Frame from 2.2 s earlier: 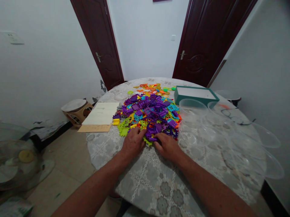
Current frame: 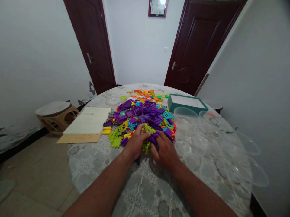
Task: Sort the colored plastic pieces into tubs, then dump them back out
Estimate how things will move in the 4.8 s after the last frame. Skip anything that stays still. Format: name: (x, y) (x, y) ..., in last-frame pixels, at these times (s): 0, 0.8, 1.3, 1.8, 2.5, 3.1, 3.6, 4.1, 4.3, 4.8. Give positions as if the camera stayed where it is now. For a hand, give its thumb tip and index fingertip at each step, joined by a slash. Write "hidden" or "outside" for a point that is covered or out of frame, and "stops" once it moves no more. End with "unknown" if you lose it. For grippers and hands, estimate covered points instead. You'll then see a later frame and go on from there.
purple plastic pieces: (154, 139) (154, 138) (155, 136) (155, 138) (160, 134) (157, 133) (168, 114) (178, 100) hidden hidden
left hand: (152, 133)/(149, 125) (152, 130)/(148, 132) (150, 130)/(146, 133) (150, 132)/(149, 133) (146, 128)/(145, 128) (150, 131)/(149, 130) (148, 129)/(145, 131) stops
right hand: (152, 144)/(150, 136) (152, 144)/(147, 138) (154, 143)/(149, 135) (154, 144)/(149, 138) (158, 136)/(155, 139) (158, 131)/(154, 131) (169, 114)/(169, 114) (178, 96)/(180, 93) (173, 99)/(173, 97) (152, 140)/(150, 139)

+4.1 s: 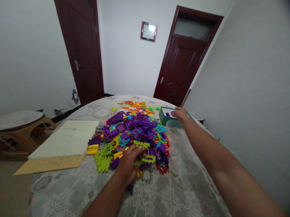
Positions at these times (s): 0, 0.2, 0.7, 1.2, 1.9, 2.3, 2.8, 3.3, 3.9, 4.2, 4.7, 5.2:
bunch of lime green lattice pieces: (144, 152) (144, 150) (144, 153) (152, 154) (151, 150) (144, 157) (149, 154) (162, 155) (208, 126) (202, 131) (201, 135) (201, 141)
left hand: (145, 146)/(142, 149) (144, 144)/(142, 148) (144, 145)/(143, 149) (151, 149)/(149, 160) (138, 140)/(145, 145) (134, 138)/(141, 143) (147, 147)/(147, 149) (151, 155)/(153, 149) (139, 145)/(139, 144) (138, 144)/(138, 144) (137, 145)/(138, 144) (115, 152)/(114, 144)
right hand: (170, 110)/(173, 107) (167, 113)/(167, 111) (149, 160)/(146, 158) (157, 149)/(154, 149) (155, 152)/(156, 152) (145, 158)/(145, 157) (146, 155)/(147, 147) (165, 159)/(162, 151) (206, 128)/(206, 124) (203, 129)/(204, 127) (199, 130)/(195, 128) (151, 187)/(143, 185)

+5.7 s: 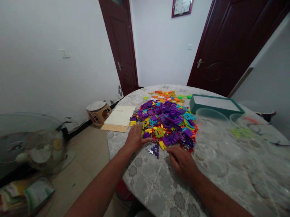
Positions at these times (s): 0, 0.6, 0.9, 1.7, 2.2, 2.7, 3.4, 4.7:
solid lime green toothed piece: hidden hidden hidden hidden (145, 133) (166, 135) (175, 138) (178, 140)
gray gear ring: hidden hidden hidden hidden hidden (164, 117) (166, 122) (178, 130)
small yellow ridged block: hidden hidden hidden hidden (143, 120) (150, 122) (163, 125) (169, 128)
left hand: (152, 139)/(145, 124) (157, 134)/(154, 122) (158, 134)/(157, 124) (154, 129)/(155, 128) (149, 120)/(148, 119) (169, 117)/(168, 121) (171, 122)/(168, 122) (179, 129)/(174, 132)
right hand: (171, 154)/(166, 152) (169, 156)/(164, 154) (168, 156)/(163, 154) (167, 156)/(162, 153) (168, 154)/(162, 150) (171, 148)/(173, 135) (180, 142)/(178, 143) (185, 143)/(178, 137)

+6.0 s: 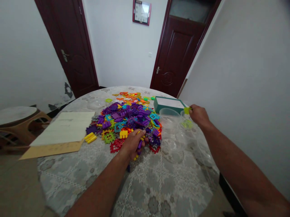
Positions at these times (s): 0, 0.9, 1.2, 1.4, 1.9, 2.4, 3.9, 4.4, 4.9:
gray gear ring: (144, 132) (159, 141) (206, 138) (207, 148) (203, 158) stops
small yellow ridged block: (139, 133) (146, 142) (143, 137) (144, 137) (150, 143) (155, 138) hidden (168, 121) (168, 121)
purple ridged block: (140, 145) (147, 152) (141, 144) (141, 145) (143, 149) (141, 146) (157, 119) (165, 103) hidden
left hand: (148, 131)/(145, 135) (159, 142)/(156, 149) (146, 130)/(151, 134) (146, 132)/(151, 134) (156, 137)/(156, 136) (145, 129)/(151, 135) (128, 120)/(135, 126) (120, 120)/(128, 125) (106, 118)/(116, 122)
right hand: (190, 110)/(191, 108) (166, 144)/(163, 138) (211, 141)/(207, 134) (211, 143)/(209, 137) (157, 143)/(152, 135) (157, 138)/(156, 135) (157, 122)/(155, 121) (169, 102)/(168, 100) (141, 146)/(136, 145)

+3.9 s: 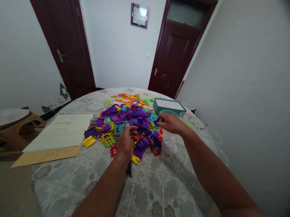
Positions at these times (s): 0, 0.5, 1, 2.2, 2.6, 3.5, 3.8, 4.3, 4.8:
purple ridged block: (158, 121) (166, 105) hidden hidden hidden hidden hidden hidden hidden
lime green lattice square: hidden hidden (134, 144) (134, 144) (134, 144) (134, 144) (134, 144) (140, 140) hidden
handful of purple, red and yellow pieces: hidden hidden (135, 159) (136, 157) (134, 156) (132, 158) (133, 155) (136, 150) (140, 148)
left hand: (129, 123)/(137, 129) (121, 122)/(129, 127) (107, 121)/(117, 124) (134, 163)/(123, 143) (131, 155)/(124, 138) (135, 162)/(127, 143) (137, 161)/(127, 140) (139, 155)/(135, 139) (141, 152)/(139, 149)
right hand: (158, 123)/(156, 123) (170, 103)/(168, 101) (143, 149)/(138, 148) (142, 147)/(138, 147) (140, 149)/(135, 149) (140, 153)/(133, 154) (140, 153)/(136, 155) (142, 149)/(138, 150) (145, 146)/(142, 147)

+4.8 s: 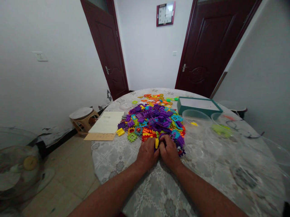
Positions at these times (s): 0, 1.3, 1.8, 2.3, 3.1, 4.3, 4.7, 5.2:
lime green lattice square: hidden (158, 134) (148, 128) (161, 123) (186, 118) hidden hidden hidden
handful of purple, red and yellow pieces: (157, 143) (157, 141) (146, 136) (154, 138) (154, 137) (153, 140) (153, 139) (153, 137)
small purple ring piece: hidden hidden hidden hidden hidden (161, 131) (169, 124) (200, 100)
left hand: (159, 147)/(158, 144) (158, 142)/(157, 142) (149, 132)/(147, 135) (156, 128)/(155, 135) (156, 131)/(156, 132) (160, 134)/(162, 134) (159, 132)/(159, 135) (158, 131)/(159, 131)

